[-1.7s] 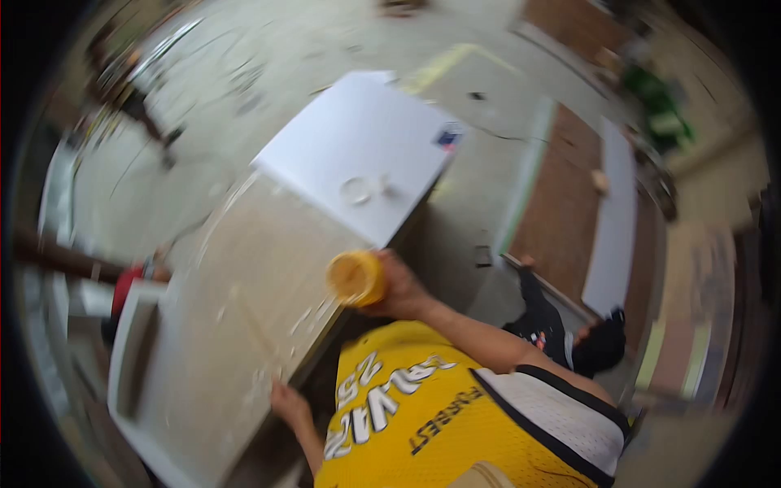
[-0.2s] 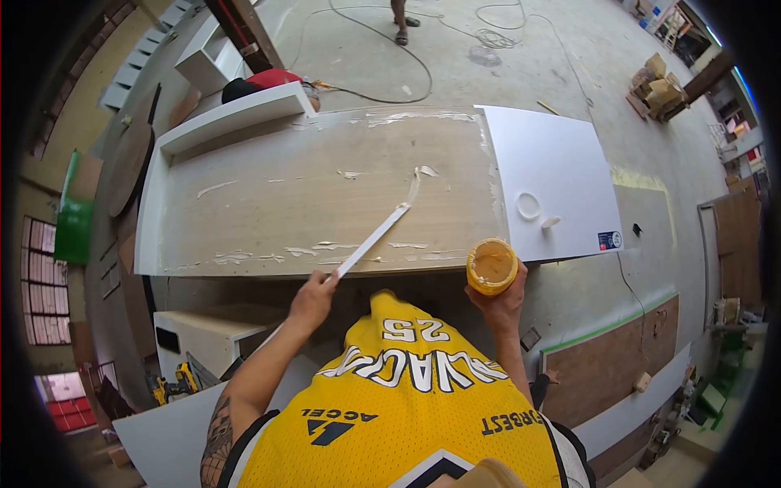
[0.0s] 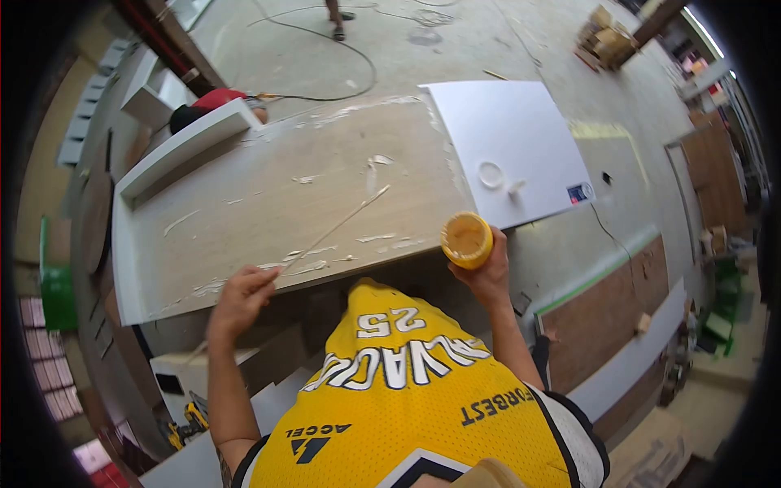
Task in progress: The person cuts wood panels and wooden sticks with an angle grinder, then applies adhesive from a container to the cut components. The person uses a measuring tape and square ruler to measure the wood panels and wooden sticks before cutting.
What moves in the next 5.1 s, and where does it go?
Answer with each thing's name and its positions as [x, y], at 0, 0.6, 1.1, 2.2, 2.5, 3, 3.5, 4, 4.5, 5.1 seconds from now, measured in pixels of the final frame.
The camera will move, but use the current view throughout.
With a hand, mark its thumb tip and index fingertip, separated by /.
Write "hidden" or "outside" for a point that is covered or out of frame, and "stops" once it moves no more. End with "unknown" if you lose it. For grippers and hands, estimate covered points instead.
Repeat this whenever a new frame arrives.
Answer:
yellow adhesive jar: [467, 240] [411, 213] [380, 191] [368, 226] [382, 234] [412, 236] [465, 239] [477, 245] [430, 264] [502, 256]
long thin wooden stick: [293, 262] [217, 306] [155, 318] [156, 261] [202, 242] [224, 267] [277, 328] [320, 285] [272, 327] [496, 107]
left hand: [275, 288]/[280, 273] [284, 281]/[292, 274] [193, 315]/[190, 305] [174, 268]/[174, 258] [224, 264]/[217, 250] [233, 301]/[227, 282] [270, 336]/[267, 325] [267, 313]/[268, 290] [333, 305]/[350, 293] [312, 351]/[312, 304]
right hand: [455, 264]/[486, 228] [423, 229]/[422, 189] [366, 217]/[393, 179] [360, 254]/[385, 215] [371, 261]/[397, 223] [402, 266]/[427, 225] [451, 266]/[473, 228] [464, 269]/[489, 233] [436, 283]/[448, 243] [476, 269]/[508, 246]

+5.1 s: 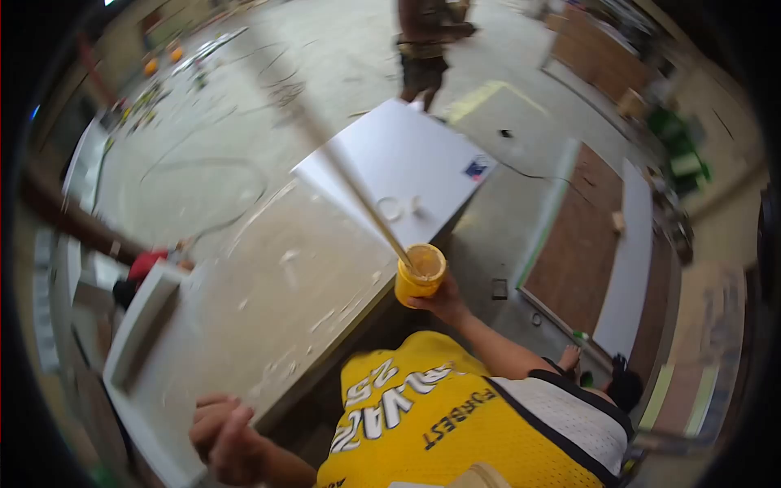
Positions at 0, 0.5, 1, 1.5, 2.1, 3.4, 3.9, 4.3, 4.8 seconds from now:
yellow adhesive jar: [420, 276] [473, 194] [443, 184] stops
long thin wooden stick: [332, 161] [507, 114] [479, 111] [470, 110] stops
small white glue bottle: [416, 206] [416, 206] [416, 206] [412, 204] [405, 274] [206, 404] [159, 402] [131, 402] [129, 393]
left hand: [250, 433]/[234, 403] [422, 277]/[422, 267] [430, 234]/[400, 232] [419, 206]/[406, 199] [411, 290]/[399, 278] [214, 406]/[204, 397] [160, 403]/[159, 396] [134, 403]/[132, 406] [129, 396]/[127, 396]
right hand: [407, 300]/[423, 263] [457, 208]/[482, 192] [431, 201]/[449, 178] [438, 211]/[450, 203] [411, 259]/[412, 257] [196, 388]/[198, 381] [166, 393]/[162, 386] [212, 374]/[206, 364] [230, 365]/[229, 353]

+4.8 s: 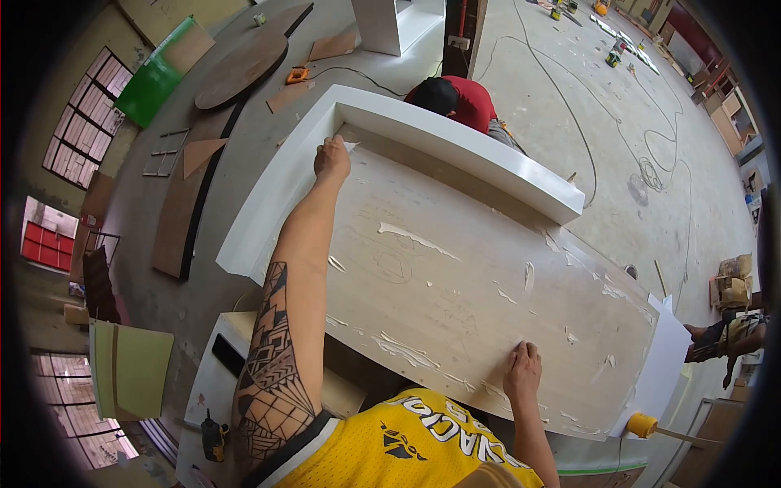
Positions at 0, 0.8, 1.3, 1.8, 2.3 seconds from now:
small white glue bottle: [347, 148] [351, 136] [351, 136] [346, 136] [439, 192]
left hand: [341, 150]/[338, 144] [345, 136]/[344, 134] [345, 134]/[343, 133] [340, 138]/[340, 130] [432, 202]/[433, 179]

